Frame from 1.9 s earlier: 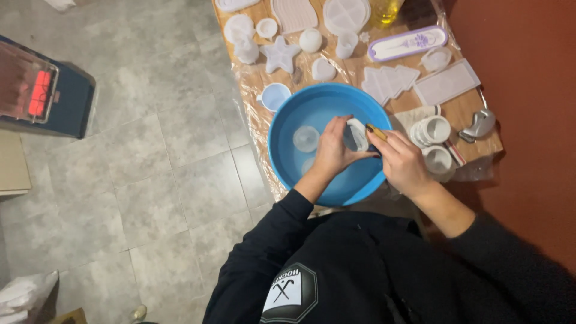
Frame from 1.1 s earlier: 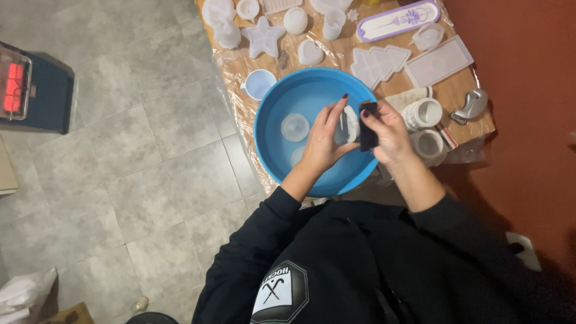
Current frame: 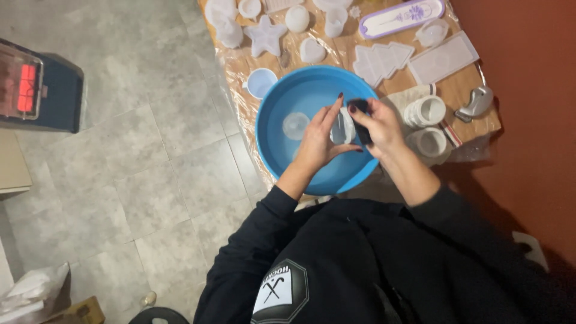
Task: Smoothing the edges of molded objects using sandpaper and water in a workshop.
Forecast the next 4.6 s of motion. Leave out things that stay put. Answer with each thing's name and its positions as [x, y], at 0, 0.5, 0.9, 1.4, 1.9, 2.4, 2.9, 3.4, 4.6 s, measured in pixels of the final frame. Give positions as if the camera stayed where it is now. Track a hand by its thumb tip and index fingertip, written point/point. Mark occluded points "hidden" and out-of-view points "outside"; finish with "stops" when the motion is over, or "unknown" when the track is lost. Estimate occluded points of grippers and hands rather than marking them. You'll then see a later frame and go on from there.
black sandpaper with yellow backing: [361, 121] [362, 117] [362, 116] [356, 119] [357, 123] [356, 125] [356, 125] [369, 105] [347, 112]
left hand: [359, 150]/[342, 94] [362, 154]/[338, 93] [363, 157]/[339, 99] [348, 140]/[337, 105] [339, 138]/[343, 112] [340, 139]/[344, 113] [339, 138]/[343, 113] [332, 137]/[340, 114] [334, 137]/[337, 113]
right hand: [353, 111]/[353, 109] [355, 110]/[354, 107] [351, 103]/[346, 100] [349, 103]/[345, 100] [352, 110]/[348, 110] [350, 113]/[348, 111] [352, 113]/[347, 111] [369, 100]/[370, 96] [356, 128]/[351, 118]

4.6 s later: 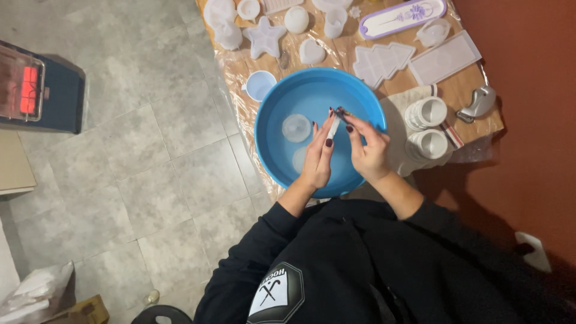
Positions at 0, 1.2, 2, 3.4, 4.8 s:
white-gray oblong cast tray: [333, 129] [332, 132] [332, 128] [344, 117] [354, 118]
black sandpaper with yellow backing: [343, 115] [350, 116] [345, 119] [374, 113] [384, 95]
left hand: [330, 141]/[334, 116] [330, 140]/[333, 115] [329, 140]/[333, 114] [330, 124]/[327, 100] [334, 142]/[337, 133]
right hand: [352, 132]/[347, 122] [347, 135]/[342, 124] [349, 133]/[347, 122] [358, 118]/[363, 110] [376, 106]/[358, 101]

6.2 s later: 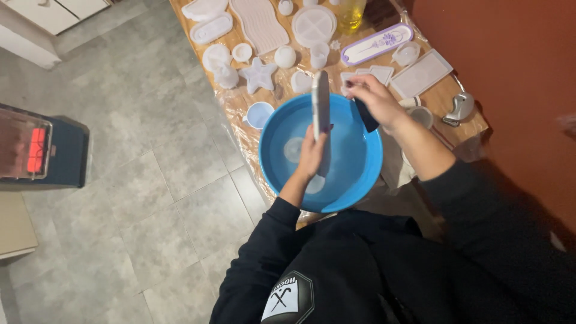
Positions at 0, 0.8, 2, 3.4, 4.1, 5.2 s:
white-gray oblong cast tray: [321, 105] [325, 106] [347, 119] [343, 121] [341, 124] [336, 124]
black sandpaper with yellow backing: [365, 113] [336, 95] [346, 144] [344, 146] [345, 147] [344, 139]
left hand: [325, 133]/[324, 120] [327, 131]/[323, 110] [343, 143]/[341, 117] [337, 144]/[337, 119] [333, 148]/[336, 121] [335, 145]/[333, 123]
right hand: [352, 88]/[349, 81] [344, 95]/[343, 101] [345, 138]/[341, 133] [341, 143]/[337, 136] [342, 142]/[338, 135] [344, 135]/[337, 128]

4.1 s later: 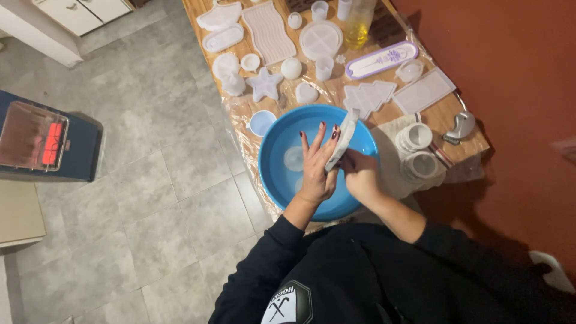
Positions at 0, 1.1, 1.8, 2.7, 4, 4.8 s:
white-gray oblong cast tray: [343, 139] [339, 139] [343, 141] [328, 136] [305, 120] [327, 155]
black sandpaper with yellow backing: [347, 160] [346, 153] [350, 157] [341, 144] [358, 153] [374, 144]
left hand: [335, 162]/[339, 136] [337, 159]/[335, 137] [341, 162]/[339, 139] [332, 158]/[330, 135] [288, 123]/[304, 122] [341, 150]/[307, 134]
right hand: [344, 156]/[340, 148] [346, 149]/[339, 142] [346, 154]/[342, 147] [349, 149]/[343, 141] [365, 150]/[360, 150] [383, 142]/[380, 138]

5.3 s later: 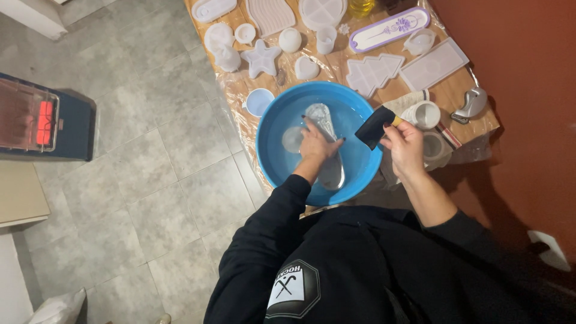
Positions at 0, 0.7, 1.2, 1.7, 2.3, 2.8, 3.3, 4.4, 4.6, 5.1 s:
white-gray oblong cast tray: [326, 147] [322, 132] [337, 130] [337, 125] [344, 129] [342, 141] [329, 143] [332, 145] stops
black sandpaper with yellow backing: [376, 127] [375, 127] [379, 124] [373, 133] [374, 137] [380, 153] [344, 126] [344, 132] stops
left hand: [344, 142]/[299, 116] [321, 132]/[313, 125] [330, 142]/[326, 130] [334, 137]/[327, 127] [336, 146]/[334, 130] [355, 158]/[328, 114] [332, 152]/[334, 127] [338, 147]/[340, 127] stops
right hand: [387, 124]/[382, 121] [385, 124]/[380, 121] [383, 122]/[382, 112] [372, 135]/[368, 122] [377, 136]/[374, 128] [380, 153]/[375, 143] [349, 133]/[347, 122] [351, 141]/[345, 128] [352, 139]/[348, 125] [354, 142]/[349, 130]

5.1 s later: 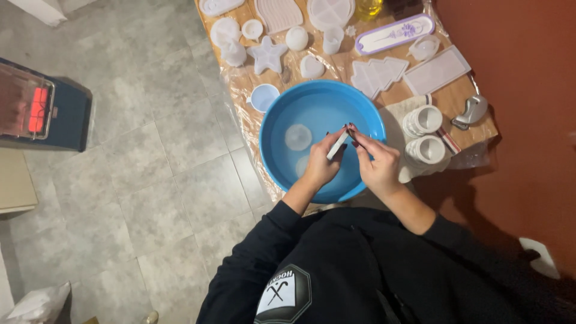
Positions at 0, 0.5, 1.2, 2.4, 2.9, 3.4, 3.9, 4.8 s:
black sandpaper with yellow backing: [352, 132] [355, 134] [354, 132] [346, 144] [349, 133] [352, 136] [394, 127] [393, 144]
left hand: [343, 147]/[347, 126] [341, 149]/[347, 127] [344, 148]/[346, 125] [341, 152]/[344, 125] [340, 145]/[346, 126] [339, 149]/[345, 125] [345, 158]/[336, 115] [340, 137]/[340, 117]
right hand: [359, 143]/[355, 131] [358, 139]/[357, 129] [359, 140]/[356, 126] [352, 156]/[336, 150] [352, 147]/[345, 134] [359, 149]/[344, 135] [402, 123]/[400, 112] [391, 121]/[375, 125]

